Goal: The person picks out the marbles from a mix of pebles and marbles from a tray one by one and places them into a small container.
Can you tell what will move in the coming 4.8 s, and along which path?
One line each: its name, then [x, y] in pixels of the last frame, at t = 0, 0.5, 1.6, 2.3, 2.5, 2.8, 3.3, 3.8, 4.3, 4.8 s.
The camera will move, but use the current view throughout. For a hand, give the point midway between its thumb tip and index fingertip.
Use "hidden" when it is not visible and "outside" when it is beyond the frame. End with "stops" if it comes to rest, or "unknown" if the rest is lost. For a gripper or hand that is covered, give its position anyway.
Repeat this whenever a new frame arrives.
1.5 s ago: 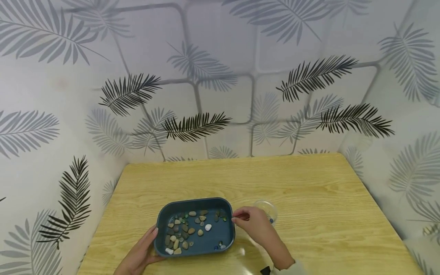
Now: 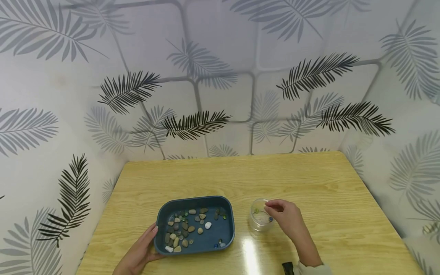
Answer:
dark green glass marble: [221, 241] [221, 241] hidden hidden hidden hidden hidden hidden [216, 230] [229, 213]
right hand: [263, 201] [255, 204] [218, 222] [220, 226] [219, 227] [219, 228] [218, 228] [218, 229] [218, 224] [229, 208]

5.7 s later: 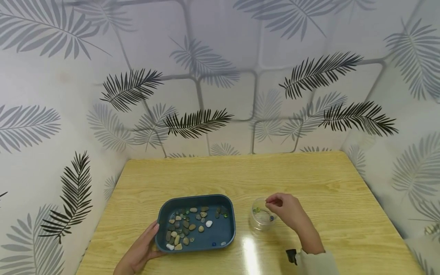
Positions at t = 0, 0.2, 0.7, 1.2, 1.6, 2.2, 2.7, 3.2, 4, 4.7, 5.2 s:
green glass marble: [225, 216] [225, 216] [225, 216] [225, 216] [225, 216] hidden hidden hidden hidden hidden [212, 220]
right hand: [263, 198] [263, 199] [265, 199] [264, 198] [249, 203] [225, 210] [218, 209] [220, 209] [219, 213] [218, 211] [214, 213]

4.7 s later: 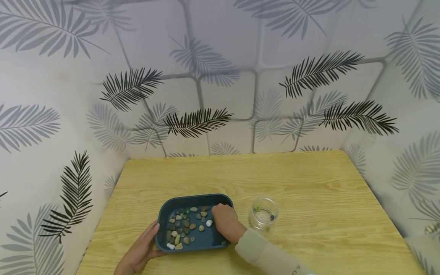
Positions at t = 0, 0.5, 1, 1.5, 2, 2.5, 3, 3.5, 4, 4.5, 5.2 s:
green glass marble: hidden [212, 219] [210, 215] [221, 211] [254, 204] [263, 201] hidden hidden hidden hidden hidden
right hand: [218, 211] [214, 213] [212, 208] [224, 203] [251, 197] [260, 196] [262, 194] [255, 196] [233, 202] [214, 205] [196, 207]

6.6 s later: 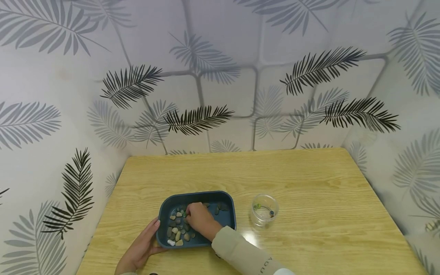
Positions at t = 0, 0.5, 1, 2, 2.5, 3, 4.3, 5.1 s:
green swirl glass marble: hidden hidden [186, 216] [192, 209] [206, 206] [231, 198] [261, 199] hidden
right hand: [191, 210] [190, 211] [191, 211] [196, 204] [209, 201] [231, 193] [258, 194] [244, 192]

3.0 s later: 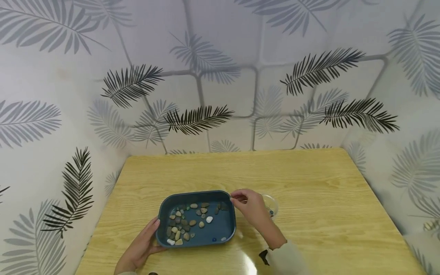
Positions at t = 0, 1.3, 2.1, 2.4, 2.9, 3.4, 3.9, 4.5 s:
green swirl glass marble: [231, 198] [260, 199] hidden hidden hidden hidden hidden hidden
right hand: [231, 193] [257, 194] [244, 192] [232, 194] [215, 202] [199, 207] [191, 207] [187, 209]

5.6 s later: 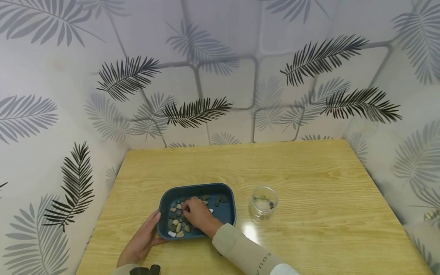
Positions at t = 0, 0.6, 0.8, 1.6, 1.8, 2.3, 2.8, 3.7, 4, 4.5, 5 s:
clear glass marble: hidden hidden hidden [182, 206] [182, 206] [179, 205] [200, 197] [258, 187] [262, 189] [262, 190] hidden
right hand: [187, 205] [188, 205] [188, 203] [186, 202] [186, 201] [184, 200] [203, 193] [256, 183] [260, 185] stops

